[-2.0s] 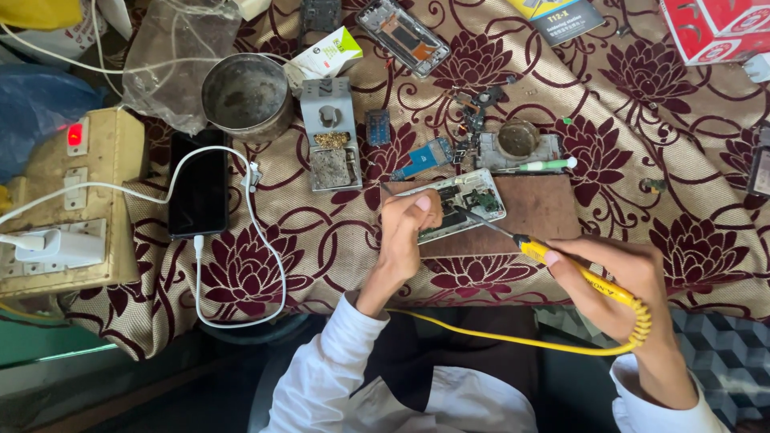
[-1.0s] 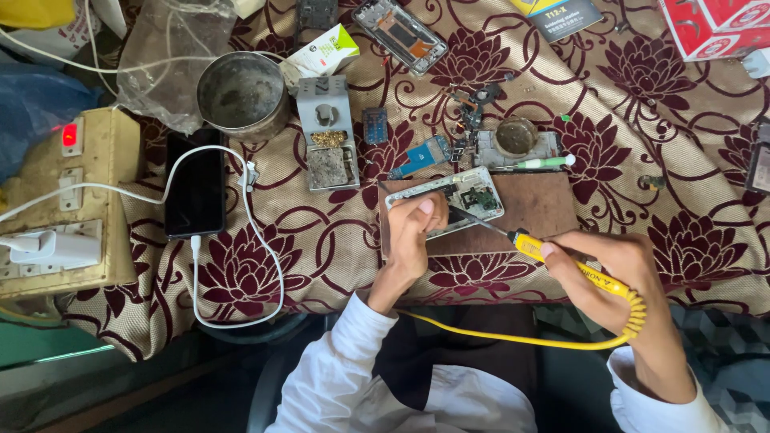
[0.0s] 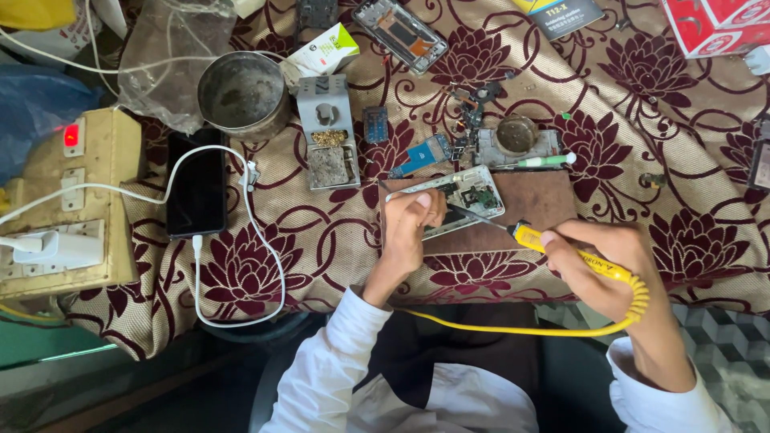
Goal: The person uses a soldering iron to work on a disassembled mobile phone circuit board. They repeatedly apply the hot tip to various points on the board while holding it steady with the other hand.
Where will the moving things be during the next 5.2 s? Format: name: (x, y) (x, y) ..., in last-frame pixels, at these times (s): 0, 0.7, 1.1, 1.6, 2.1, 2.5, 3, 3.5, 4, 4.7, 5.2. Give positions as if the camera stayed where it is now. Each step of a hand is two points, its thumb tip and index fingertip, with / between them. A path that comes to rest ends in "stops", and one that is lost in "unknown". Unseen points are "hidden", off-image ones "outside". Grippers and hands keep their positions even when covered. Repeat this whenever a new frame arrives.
yellow soldering iron: (538, 241) (544, 233) (540, 239) (550, 227) (546, 234) (551, 227) (548, 237) (563, 225) (558, 230) (558, 231) (544, 222)
right hand: (551, 244)/(552, 252) (559, 228)/(556, 249) (550, 247)/(543, 240) (567, 223)/(563, 245) (559, 243)/(552, 235) (564, 221)/(568, 251) (557, 247)/(549, 236) (580, 225)/(571, 224) (570, 230)/(561, 230) (574, 230)/(565, 237) (558, 223)/(559, 243)

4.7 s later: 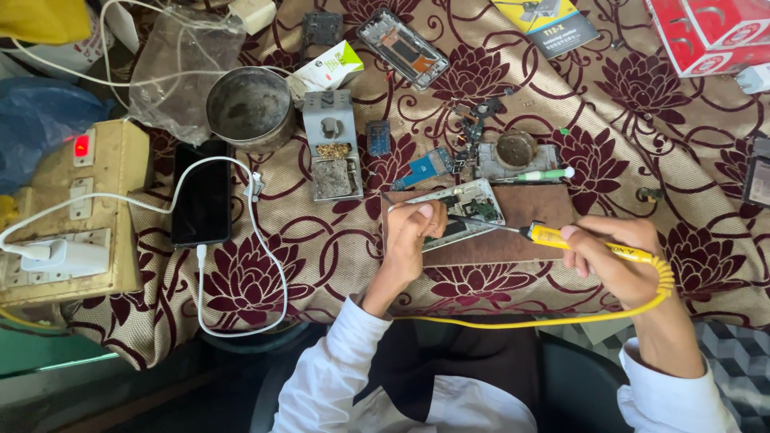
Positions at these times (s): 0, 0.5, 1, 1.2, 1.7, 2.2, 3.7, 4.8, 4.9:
yellow soldering iron: (555, 238) (540, 229) (550, 246) (542, 261) (540, 261) (537, 267) (543, 253) (540, 254) (539, 248)
thin metal tweezers: (403, 208) (407, 209) (400, 199) (405, 199) (409, 198) (413, 204) (411, 196) (420, 208) (420, 208)
left hand: (426, 208)/(419, 231) (435, 208)/(429, 233) (408, 197)/(408, 227) (411, 193)/(410, 220) (420, 190)/(415, 217) (432, 196)/(422, 219) (418, 181)/(413, 207) (430, 180)/(420, 205) (430, 181)/(421, 204)
right hand: (570, 237)/(561, 244) (554, 229)/(556, 249) (562, 244)/(555, 246) (557, 263)/(549, 256) (555, 265)/(547, 258) (549, 271)/(543, 262) (556, 256)/(554, 251) (554, 256)/(553, 262) (555, 245)/(553, 262)

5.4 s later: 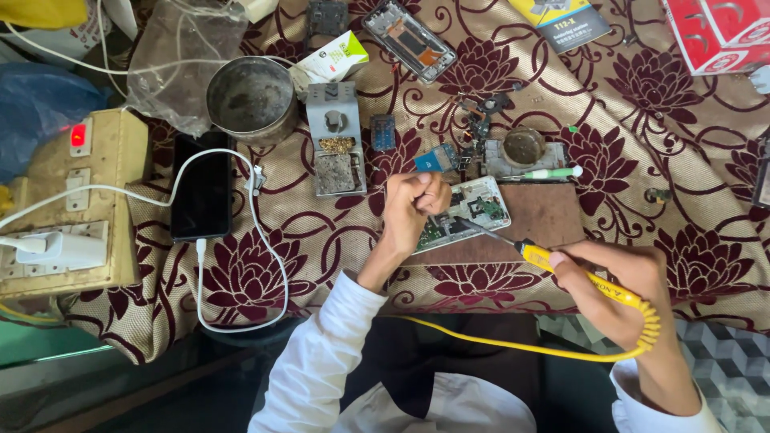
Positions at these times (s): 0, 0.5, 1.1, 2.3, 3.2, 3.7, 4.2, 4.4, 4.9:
yellow soldering iron: (546, 260) (539, 270) (537, 269) (535, 260) (531, 251) (555, 261) (546, 260) (544, 259) (541, 245)
thin metal tweezers: (425, 210) (412, 207) (407, 217) (409, 227) (408, 220) (404, 216) stops
left hand: (423, 179)/(415, 204) (420, 191)/(409, 217) (416, 220)/(415, 245) (422, 235)/(420, 254) (431, 250)/(427, 263) (415, 241)/(414, 255) (413, 238)/(409, 254) stops
right hand: (560, 261)/(558, 259) (554, 272)/(550, 264) (554, 271)/(550, 269) (549, 261)/(552, 261) (540, 251)/(539, 247) (570, 262)/(568, 260) (557, 261)/(559, 260) (556, 258)/(556, 258) (554, 249)/(557, 264)

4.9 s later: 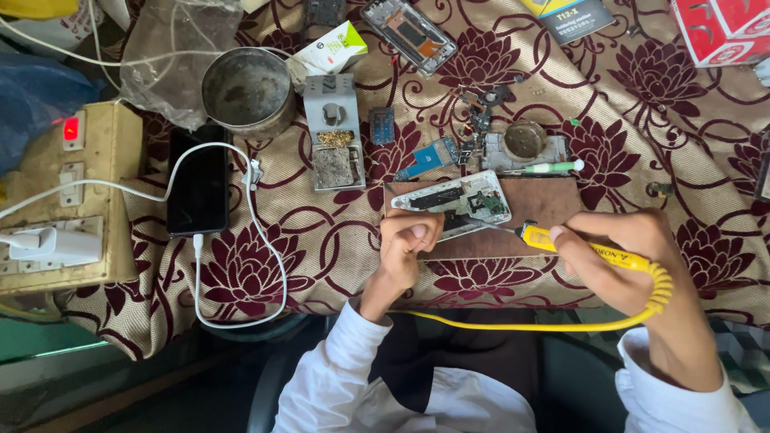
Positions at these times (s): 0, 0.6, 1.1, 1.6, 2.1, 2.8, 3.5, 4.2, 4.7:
yellow soldering iron: (549, 239) (549, 241) (551, 245) (548, 243) (552, 236) (631, 188) (592, 173) (590, 167) (595, 173)
left hand: (415, 229)/(409, 245) (416, 226)/(410, 244) (420, 225)/(415, 244) (422, 223)/(416, 242) (422, 222)/(415, 240) (425, 223)/(417, 242) (429, 222)/(424, 239) stops
right hand: (562, 243)/(564, 259) (556, 249)/(555, 252) (565, 247)/(566, 265) (560, 253)/(560, 260) (565, 244)/(563, 249) (643, 189)/(636, 196) (602, 171)/(596, 172) (597, 165)/(596, 166) (604, 175)/(606, 172)

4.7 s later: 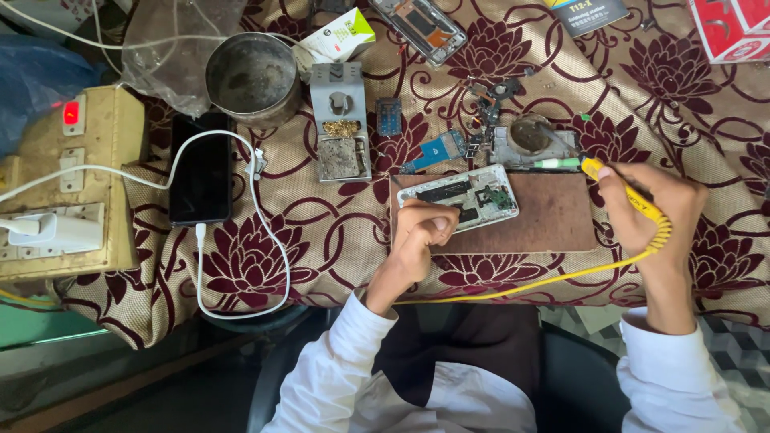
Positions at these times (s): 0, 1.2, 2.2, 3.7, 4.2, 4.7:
yellow soldering iron: (600, 173) (583, 261) (563, 247) (561, 239) (558, 231) (568, 236)
right hand: (610, 175)/(611, 172) (604, 263)/(598, 251) (578, 245)/(574, 265) (569, 247)/(564, 245) (572, 234)/(574, 251) (582, 236)/(577, 238)

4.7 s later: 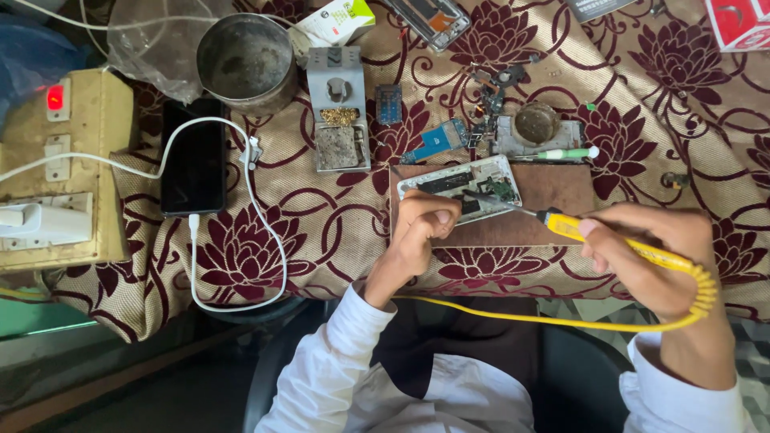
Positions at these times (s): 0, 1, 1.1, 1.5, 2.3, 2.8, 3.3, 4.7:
yellow soldering iron: (574, 229) (560, 260) (557, 261) (553, 258) (556, 237) (556, 237) (560, 239) (552, 264)
right hand: (588, 229)/(583, 230) (571, 266)/(573, 250) (568, 269)/(569, 252) (561, 266)/(562, 251) (560, 250)/(556, 241) (568, 242)/(574, 258) (578, 241)/(568, 245) (564, 268)/(567, 258)

